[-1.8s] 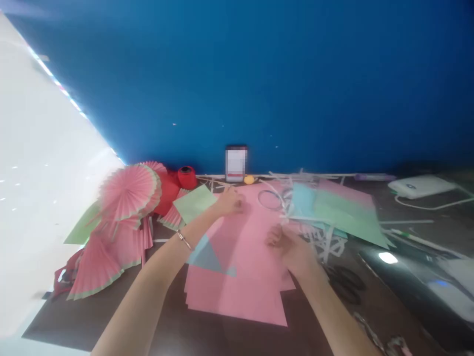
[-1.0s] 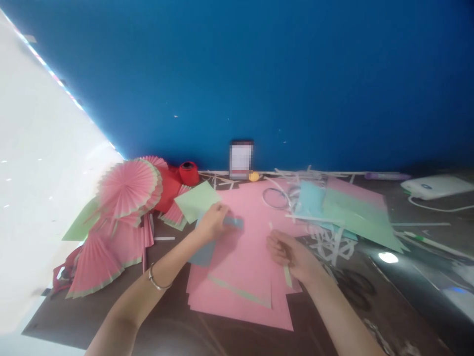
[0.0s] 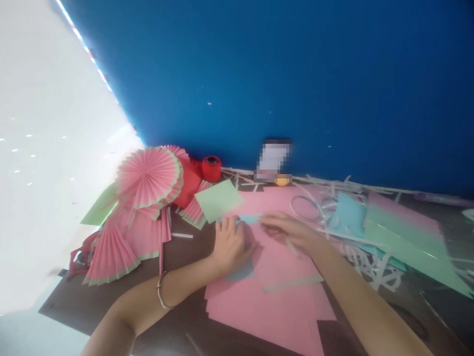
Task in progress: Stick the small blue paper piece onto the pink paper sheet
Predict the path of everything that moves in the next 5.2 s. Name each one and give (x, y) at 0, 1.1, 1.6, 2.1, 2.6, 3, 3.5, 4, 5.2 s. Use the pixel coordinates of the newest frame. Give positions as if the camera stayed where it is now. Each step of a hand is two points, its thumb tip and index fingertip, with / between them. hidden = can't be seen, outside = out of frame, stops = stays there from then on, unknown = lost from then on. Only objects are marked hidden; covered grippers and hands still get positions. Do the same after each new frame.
pink paper sheet with green edge: (280, 259) (271, 266) (270, 267) (270, 267) (270, 267) (271, 268) (271, 269) (267, 272) (270, 265)
narrow green paper strip: (285, 239) (282, 247) (278, 248) (277, 251) (277, 252) (278, 252) (278, 253) (260, 233) (259, 230)
light blue paper square: (245, 237) (238, 263) stops
left hand: (256, 241)/(245, 227) (248, 226)/(259, 228) (247, 228)/(259, 230) (247, 228)/(258, 233) (247, 229)/(258, 233) (247, 230)/(260, 233) (252, 227)/(261, 235) (249, 224)/(249, 238) (247, 224)/(249, 237)
right hand: (261, 218)/(265, 221) (256, 222)/(273, 233) (252, 223)/(265, 234) (250, 223)/(263, 234) (252, 223)/(265, 235) (251, 224)/(264, 235) (251, 224)/(269, 236) (253, 227)/(271, 239) (262, 227)/(262, 234)

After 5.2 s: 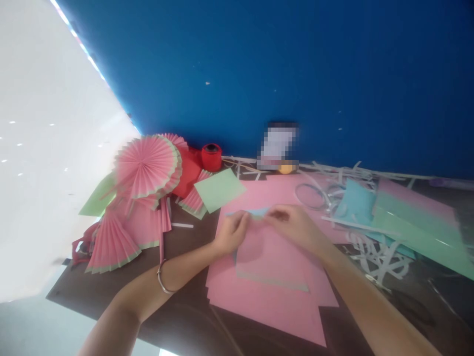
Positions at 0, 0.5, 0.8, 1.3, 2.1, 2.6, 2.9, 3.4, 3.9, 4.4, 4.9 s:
narrow green paper strip: (261, 219) (264, 219) (265, 220) (270, 218) (275, 220) (275, 218) (276, 220) (280, 221) stops
left hand: (248, 212)/(250, 226) (253, 216)/(253, 219) (244, 212)/(247, 202) (260, 237)/(260, 215) (260, 238)/(260, 217) (273, 235)/(262, 216) (272, 236)/(265, 213) (271, 237)/(270, 215) stops
right hand: (264, 216)/(264, 222) (264, 218)/(263, 214) (268, 218)/(271, 220) (267, 215)/(273, 220) (273, 217)/(280, 222) (274, 217)/(281, 222) (275, 218)/(282, 223) (281, 219)/(287, 225) (286, 221)/(294, 224) (288, 221)/(295, 223) (279, 234)/(278, 218)

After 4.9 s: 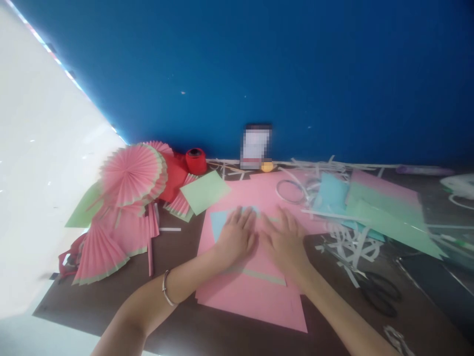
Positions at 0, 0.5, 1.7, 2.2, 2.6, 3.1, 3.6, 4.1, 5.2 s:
pink paper sheet with green edge: (258, 249) (255, 250) (256, 206) (246, 201) (247, 193) (253, 211) (251, 209) (254, 209) (255, 211)
narrow green paper strip: (261, 219) (258, 219) (280, 217) (264, 202) (256, 180) (276, 212) (273, 210) (277, 211) (277, 211)
light blue paper square: (218, 226) (218, 226) (218, 226) (218, 226) (232, 236) (228, 241) (211, 212) (209, 204) (210, 203)
left hand: (254, 232)/(254, 213) (242, 223)/(242, 205) (229, 204)/(230, 201) (218, 218)/(230, 211) (223, 222)/(233, 222) (220, 229)/(237, 225) (229, 228)/(237, 225) (229, 225)/(231, 226) (228, 230)/(229, 231)
right hand: (261, 229)/(261, 214) (283, 233)/(279, 219) (269, 246)/(272, 229) (277, 239)/(271, 235) (285, 237)/(279, 225) (275, 240)/(271, 228) (272, 243)/(269, 236) (280, 238)/(277, 238) (281, 244)/(279, 243)

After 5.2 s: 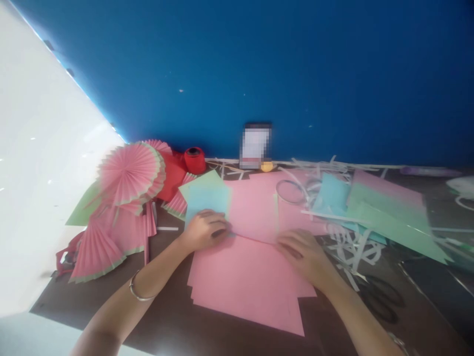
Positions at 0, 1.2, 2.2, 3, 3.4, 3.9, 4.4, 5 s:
left hand: (226, 230)/(227, 231) (226, 224)/(226, 226) (225, 223)/(224, 227) (222, 225)/(234, 221) (224, 224)/(230, 223) (227, 242)/(234, 237) (241, 256)/(242, 230) (238, 257)/(238, 231)
right hand: (279, 245)/(278, 244) (277, 234)/(279, 238) (275, 235)/(276, 238) (276, 234)/(275, 233) (276, 235)/(274, 233) (276, 236)/(273, 234) (245, 251)/(236, 229) (261, 263)/(261, 234)

